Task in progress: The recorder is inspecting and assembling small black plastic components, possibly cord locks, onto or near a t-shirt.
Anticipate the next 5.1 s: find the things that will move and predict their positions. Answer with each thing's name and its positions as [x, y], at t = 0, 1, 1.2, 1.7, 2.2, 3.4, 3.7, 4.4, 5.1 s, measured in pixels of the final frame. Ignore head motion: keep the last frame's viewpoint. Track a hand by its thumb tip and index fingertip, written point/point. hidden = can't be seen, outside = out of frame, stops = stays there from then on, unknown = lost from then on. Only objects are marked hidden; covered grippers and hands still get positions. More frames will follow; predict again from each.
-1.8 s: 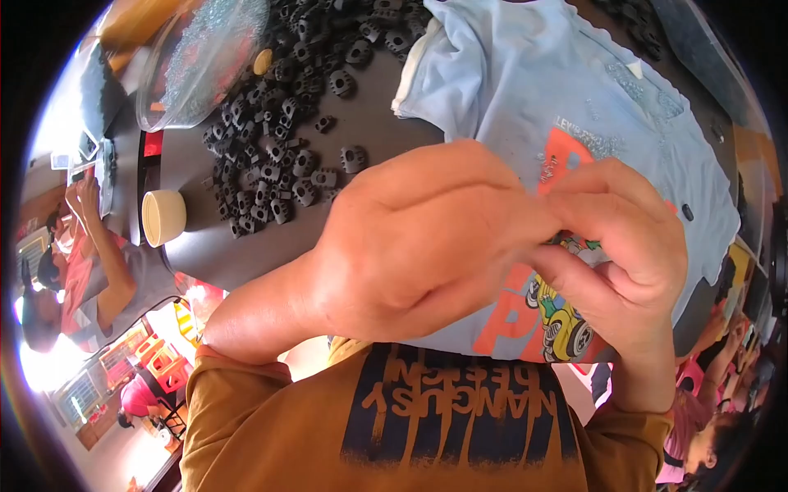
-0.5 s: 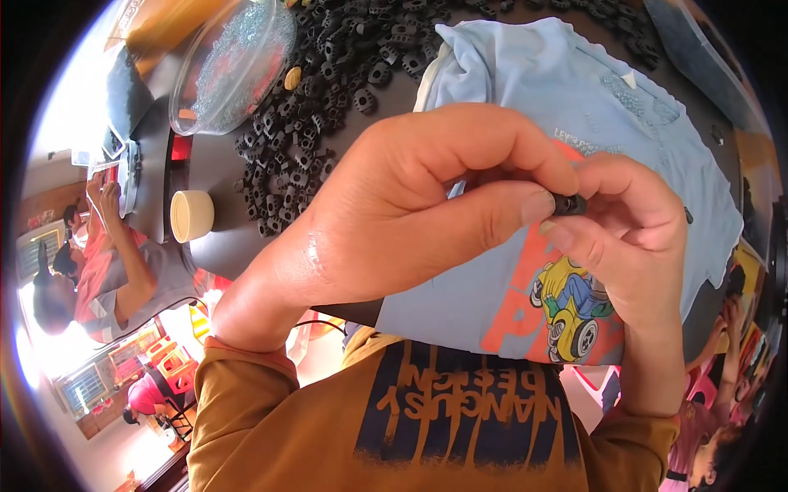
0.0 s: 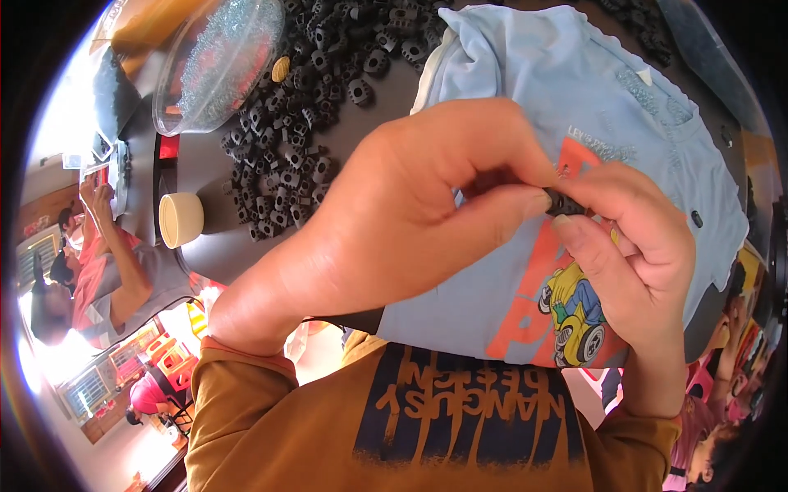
small black plastic clip: [563, 203] [565, 200] [583, 189] hidden hidden hidden hidden hidden hidden
black plastic clip half: hidden hidden hidden hidden hidden [369, 81] [633, 70] [688, 134] [651, 179]
left hand: [523, 203]/[536, 180] [508, 199]/[557, 167] [543, 229]/[596, 144] [539, 227]/[568, 169] [518, 230]/[554, 142] [543, 348]/[540, 331] [525, 309]/[534, 289] [524, 156]/[550, 143] [533, 206]/[543, 194]
right hand: [568, 235]/[561, 194] [571, 228]/[565, 190] [597, 214]/[578, 173] [595, 216]/[576, 183] [695, 81]/[687, 63] [391, 80]/[376, 71] [646, 54]/[605, 44] [711, 142]/[692, 115] [674, 178]/[639, 161]

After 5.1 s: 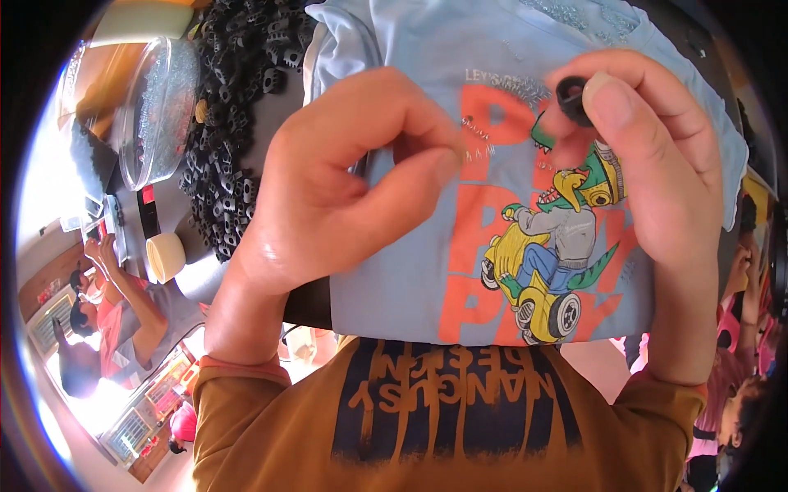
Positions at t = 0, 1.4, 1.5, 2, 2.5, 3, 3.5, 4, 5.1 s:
black plastic clip half: [575, 100] [583, 173] [582, 177] [572, 174] [516, 204] [513, 197] [513, 191] [506, 192] [510, 176]
black plastic clip half: hidden hidden hidden hidden [466, 202] [495, 188] [499, 185] [499, 191] hidden
left hand: [427, 174]/[437, 158] [326, 182]/[316, 166] [259, 175]/[254, 159] [246, 169]/[245, 163] [414, 217]/[435, 196] [438, 208]/[471, 179] [457, 202]/[483, 165] [446, 192]/[491, 167] [474, 192]/[487, 139]
right hand: [602, 87]/[557, 83] [577, 212]/[562, 160] [575, 215]/[561, 164] [569, 205]/[553, 158] [524, 238]/[511, 180] [517, 244]/[509, 193] [522, 225]/[511, 185] [512, 217]/[504, 195] [515, 205]/[488, 188]

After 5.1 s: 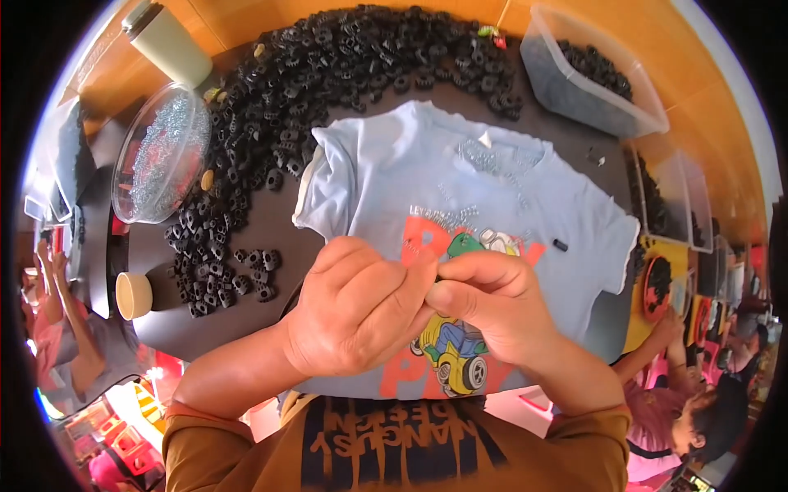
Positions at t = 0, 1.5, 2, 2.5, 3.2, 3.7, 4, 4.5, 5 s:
black plastic clip half: hidden [314, 252] [556, 162] [481, 212] [453, 254] [488, 244] [509, 238] [480, 252] [453, 268]
left hand: [415, 286]/[427, 255] [440, 379]/[440, 364] [406, 276]/[425, 256] [396, 249]/[415, 238] [406, 263]/[422, 247] [435, 283]/[420, 276] [310, 262]/[309, 249] [241, 257]/[241, 241] [347, 284]/[350, 260]
right hand: [441, 292]/[425, 282] [333, 255]/[318, 240] [572, 172]/[556, 150] [487, 226]/[483, 194] [461, 274]/[453, 245] [472, 281]/[465, 251] [511, 248]/[501, 218] [479, 269]/[471, 236] [457, 286]/[451, 258]

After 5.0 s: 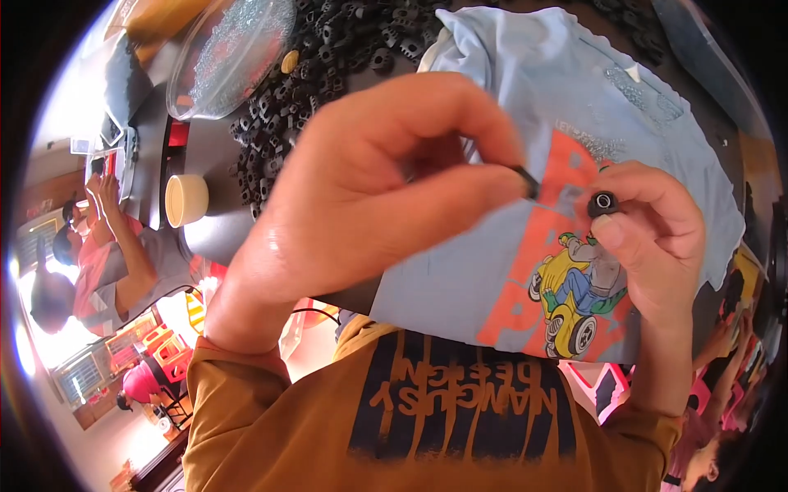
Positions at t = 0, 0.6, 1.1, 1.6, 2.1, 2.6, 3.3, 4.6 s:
black plastic clip half: [602, 204] [585, 214] [579, 206] [600, 212] [594, 208] [581, 208] hidden hidden
black plastic clip half: [526, 182] [573, 200] [575, 202] [583, 202] [593, 202] [581, 203] hidden hidden
left hand: [478, 191]/[489, 160] [555, 205]/[560, 186] [550, 216]/[575, 186] [568, 230]/[598, 180] [569, 225]/[596, 178] [555, 225]/[585, 177] [551, 328]/[567, 308] [545, 190]/[564, 179]
right hand: [605, 227]/[600, 192] [582, 246]/[586, 208] [577, 242]/[584, 210] [606, 241]/[607, 203] [622, 217]/[599, 193] [606, 213]/[593, 188] [610, 35]/[600, 0] [689, 155]/[669, 121]

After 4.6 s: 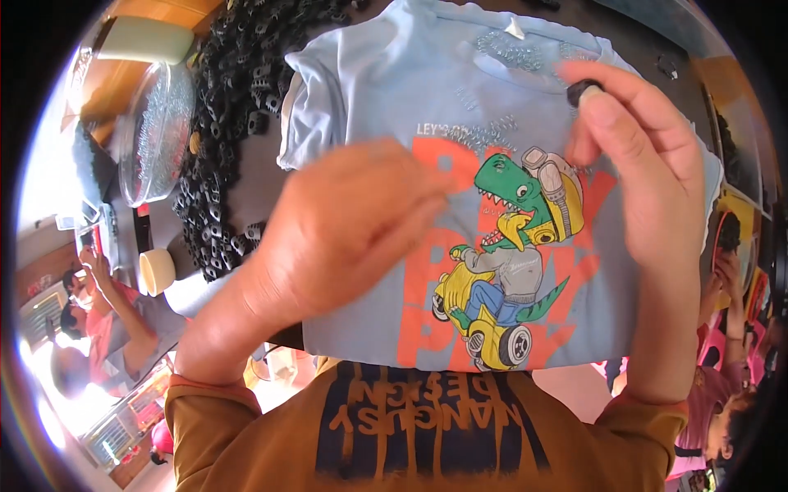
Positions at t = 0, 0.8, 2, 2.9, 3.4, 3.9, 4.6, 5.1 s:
black plastic clip half: [584, 92] [534, 153] hidden [417, 228] [405, 231] [394, 219] [386, 232] [391, 234]
black plastic clip half: hidden hidden hidden hidden [290, 168] [362, 212] [376, 222] [384, 228]
left hand: [422, 204]/[439, 186] [430, 129]/[447, 118] [380, 314]/[378, 295] [247, 139]/[243, 125] [271, 184]/[282, 165] [342, 225]/[364, 190] [345, 241]/[365, 216] [351, 235]/[362, 215]
right hand: [599, 101]/[566, 69] [527, 190]/[528, 142] [461, 306]/[451, 271] [414, 261]/[401, 216] [406, 266]/[392, 223] [403, 259]/[387, 218] [399, 276]/[393, 234] [404, 272]/[400, 235]

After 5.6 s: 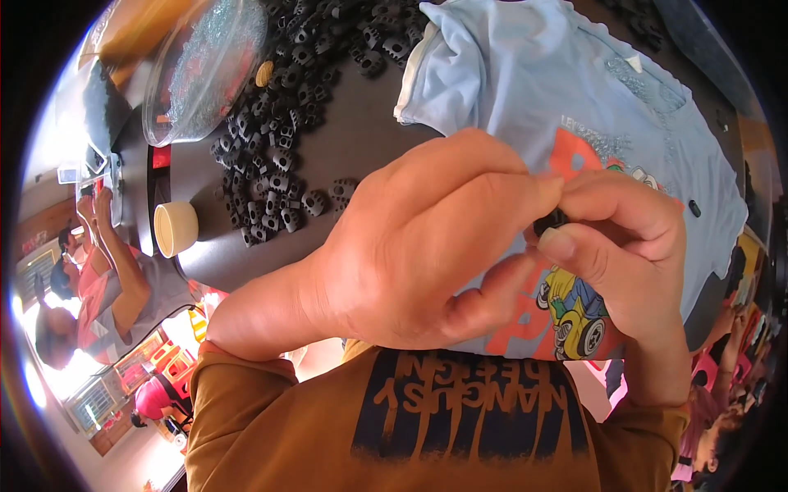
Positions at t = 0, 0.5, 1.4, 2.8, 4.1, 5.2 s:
black plastic clip half: hidden hidden hidden [687, 116] [614, 174] hidden
left hand: [512, 236]/[553, 187] [519, 223]/[557, 191] [520, 290]/[556, 260] [437, 91]/[454, 76] [534, 171]/[567, 160] [566, 204]/[579, 179]

